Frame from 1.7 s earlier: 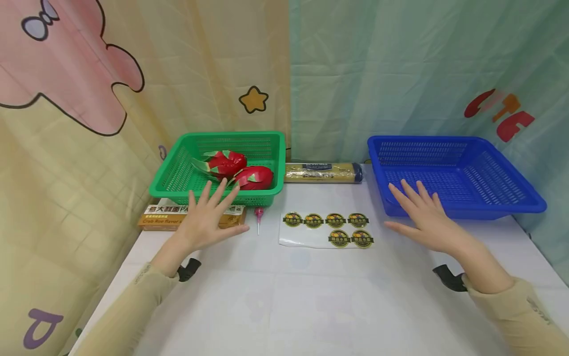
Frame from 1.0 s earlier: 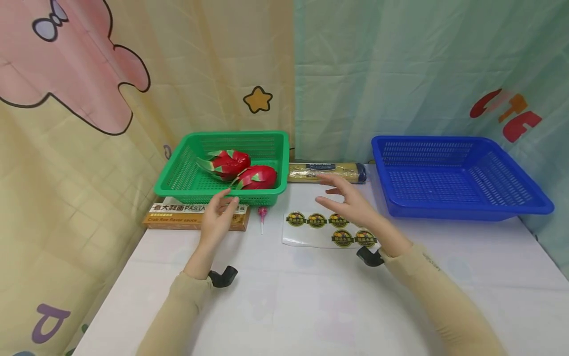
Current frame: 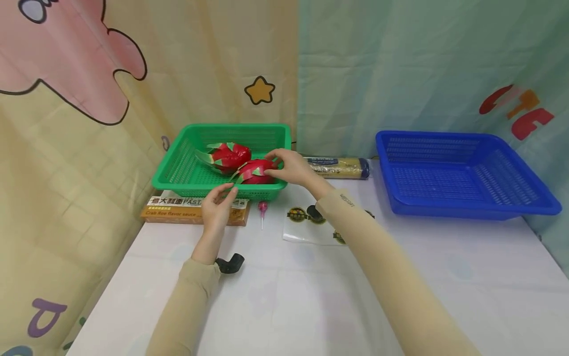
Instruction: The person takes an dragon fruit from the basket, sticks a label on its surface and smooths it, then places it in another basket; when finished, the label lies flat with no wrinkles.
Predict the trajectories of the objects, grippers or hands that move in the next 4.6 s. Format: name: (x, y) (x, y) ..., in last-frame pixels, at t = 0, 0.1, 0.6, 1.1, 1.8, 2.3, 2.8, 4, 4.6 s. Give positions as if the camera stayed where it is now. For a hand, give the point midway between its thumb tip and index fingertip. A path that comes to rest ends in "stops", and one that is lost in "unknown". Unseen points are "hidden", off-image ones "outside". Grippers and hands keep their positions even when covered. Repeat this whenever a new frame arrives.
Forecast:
pink-red dragon fruit: (259, 172) (259, 172) (254, 173) (254, 174) (256, 170) (272, 168) (317, 231) (328, 276) (327, 275)
left hand: (231, 187) (231, 186) (232, 186) (232, 187) (231, 187) (231, 187) (253, 197) (305, 272) (280, 231)
right hand: (262, 166) (260, 166) (254, 170) (258, 176) (250, 164) (278, 149) (324, 211) (337, 276) (345, 236)

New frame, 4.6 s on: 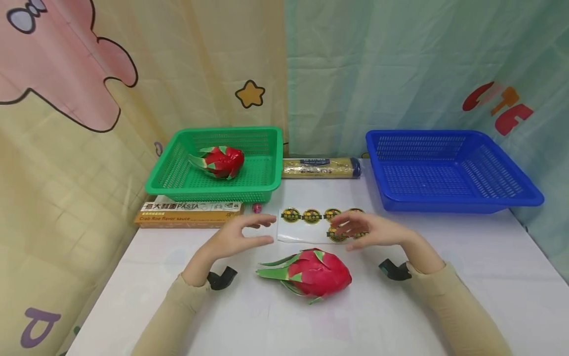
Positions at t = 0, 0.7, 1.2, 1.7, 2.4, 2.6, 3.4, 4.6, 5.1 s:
round gold and black label: (291, 215) (291, 215) (291, 215) (292, 217) (297, 220) (303, 237) (329, 285) (334, 286) (334, 286)
left hand: (272, 231) (285, 227) (282, 228) (283, 229) (285, 222) (291, 237) (316, 282) (322, 285) (320, 284)
right hand: (336, 234) (294, 212) (293, 212) (293, 212) (300, 216) (310, 233) (338, 279) (337, 271) (338, 270)

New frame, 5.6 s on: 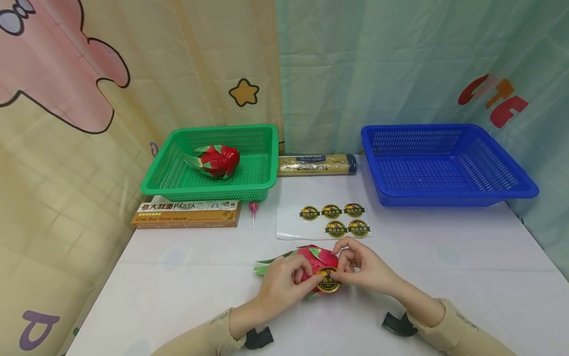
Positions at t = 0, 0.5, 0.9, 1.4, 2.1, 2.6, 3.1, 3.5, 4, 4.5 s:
round gold and black label: (328, 281) (324, 276) (325, 271) (328, 279) (326, 274) (321, 267) (320, 263) stops
left hand: (315, 280) (315, 268) (314, 260) (319, 266) (315, 260) (312, 256) (316, 255) (320, 261) (315, 257) (312, 251)
right hand: (332, 267) (325, 260) (324, 255) (321, 259) (323, 255) (321, 256) (323, 253) (324, 249) (321, 253) (324, 249)

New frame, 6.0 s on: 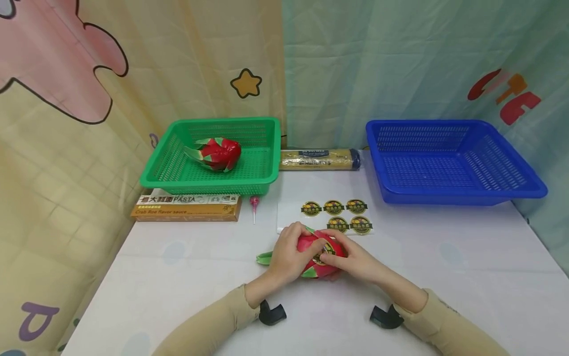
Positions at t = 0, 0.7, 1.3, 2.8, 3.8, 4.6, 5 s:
pink-red dragon fruit: (319, 254) (320, 254) (324, 256) (446, 157) (420, 173) stops
round gold and black label: (324, 252) (320, 251) (327, 257) (452, 161) (429, 179) (426, 177) (422, 179)
left hand: (315, 241) (312, 239) (317, 239) (391, 183) (391, 184) (390, 184) (378, 184)
right hand: (317, 247) (318, 245) (319, 255) (450, 155) (427, 172) (422, 172) (420, 155)

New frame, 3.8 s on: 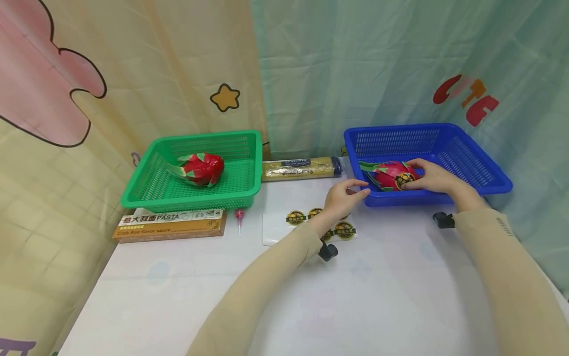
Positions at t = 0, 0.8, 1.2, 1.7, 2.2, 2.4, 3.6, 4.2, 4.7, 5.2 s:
red dragon fruit: (204, 169) (204, 169) (204, 169) (204, 169) (204, 169) (204, 169) (205, 169) (204, 169) (201, 169) (202, 153)
left hand: (369, 188) (368, 188) (357, 188) (254, 178) (192, 143) (192, 140) (202, 153) (198, 156) (190, 154) (188, 134)
right hand: (403, 174) (398, 175) (395, 158) (316, 151) (253, 175) (249, 181) (249, 181) (249, 181) (249, 181) (251, 171)

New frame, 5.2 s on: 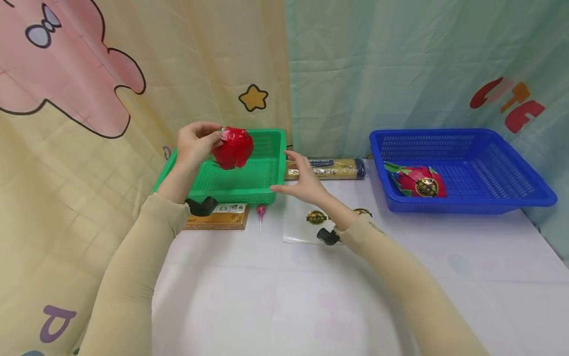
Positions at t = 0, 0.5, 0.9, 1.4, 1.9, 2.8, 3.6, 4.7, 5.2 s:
red dragon fruit: (232, 148) (298, 198) (323, 225) (329, 244) (330, 267) (327, 267) (324, 270) stops
left hand: (219, 130) (288, 172) (329, 201) (326, 251) (322, 267) (322, 269) (318, 272) (297, 236) (307, 215)
right hand: (276, 168) (303, 188) (335, 213) (346, 230) (342, 260) (341, 264) (340, 269) (356, 248) (326, 217)

